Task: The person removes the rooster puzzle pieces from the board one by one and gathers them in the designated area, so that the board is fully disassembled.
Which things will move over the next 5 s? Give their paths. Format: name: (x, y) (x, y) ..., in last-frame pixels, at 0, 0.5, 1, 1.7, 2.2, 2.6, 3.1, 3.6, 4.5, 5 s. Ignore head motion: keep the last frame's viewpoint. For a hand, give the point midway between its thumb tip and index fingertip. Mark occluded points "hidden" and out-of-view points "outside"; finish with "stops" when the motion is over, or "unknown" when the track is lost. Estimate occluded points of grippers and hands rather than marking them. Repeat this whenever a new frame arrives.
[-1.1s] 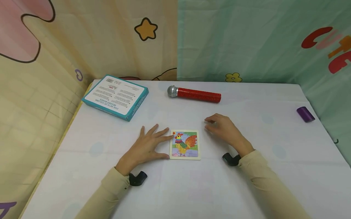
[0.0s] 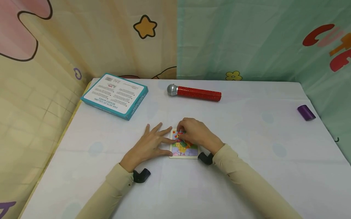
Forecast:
puzzle piece with sun and rooster head: (176, 134) (176, 134) (176, 134) (176, 134) (175, 133) (175, 133) (200, 132) (210, 133) stops
right hand: (177, 135) (177, 136) (177, 135) (177, 135) (175, 132) (177, 131) (201, 128) (211, 130) (211, 130) (198, 129)

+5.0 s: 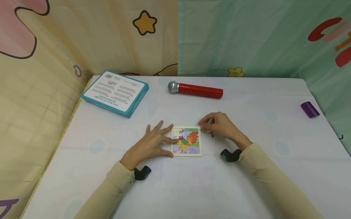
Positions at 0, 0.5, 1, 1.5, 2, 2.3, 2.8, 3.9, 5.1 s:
blue sky puzzle piece: (186, 131) (185, 132) (186, 131) (186, 130) (189, 131) (204, 131) (224, 132) stops
right hand: (199, 127) (182, 133) (181, 134) (183, 131) (190, 129) (203, 128) (223, 129) (224, 130) (192, 129)

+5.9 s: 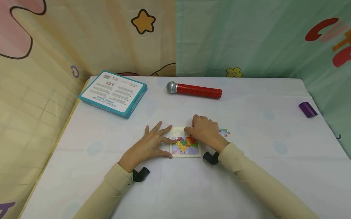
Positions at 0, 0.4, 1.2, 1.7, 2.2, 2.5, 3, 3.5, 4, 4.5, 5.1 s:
green and red tail-tip puzzle piece: (193, 134) (194, 134) (198, 133) (224, 132) (235, 133) stops
right hand: (190, 130) (191, 129) (197, 129) (225, 128) (235, 130) (236, 131) (236, 130) (236, 129) (225, 128) (183, 138) (178, 141)

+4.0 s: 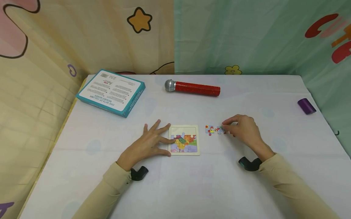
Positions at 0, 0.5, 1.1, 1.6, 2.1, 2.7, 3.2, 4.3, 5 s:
purple and green puzzle piece: (175, 140) (175, 140) (175, 139) (175, 139) (175, 139) (178, 139) (204, 138) (210, 141) (210, 141)
left hand: (171, 150) (171, 150) (172, 145) (174, 142) unknown
right hand: (223, 126) (181, 136) (176, 139) (176, 140) (176, 139) (180, 140) (207, 138) (213, 140) (213, 137)

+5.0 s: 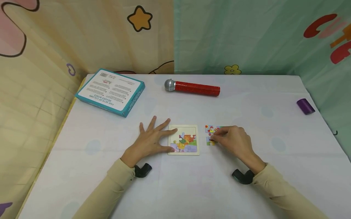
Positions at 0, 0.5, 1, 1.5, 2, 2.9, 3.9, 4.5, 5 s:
rooster body puzzle piece: (183, 140) (183, 140) (183, 140) (184, 140) (184, 140) (209, 141) (223, 142) stops
right hand: (213, 137) (190, 138) (185, 139) (185, 139) (185, 139) (212, 138) (226, 138) (226, 138) (217, 134)

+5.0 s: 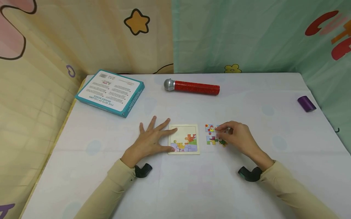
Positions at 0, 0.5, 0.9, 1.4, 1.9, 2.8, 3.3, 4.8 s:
orange feathers and grass puzzle piece: (191, 139) (191, 139) (191, 138) (191, 138) (191, 138) (208, 140) (235, 141) (234, 142)
right hand: (217, 134) (194, 139) (194, 140) (194, 140) (195, 138) (213, 138) (238, 137) (224, 135)

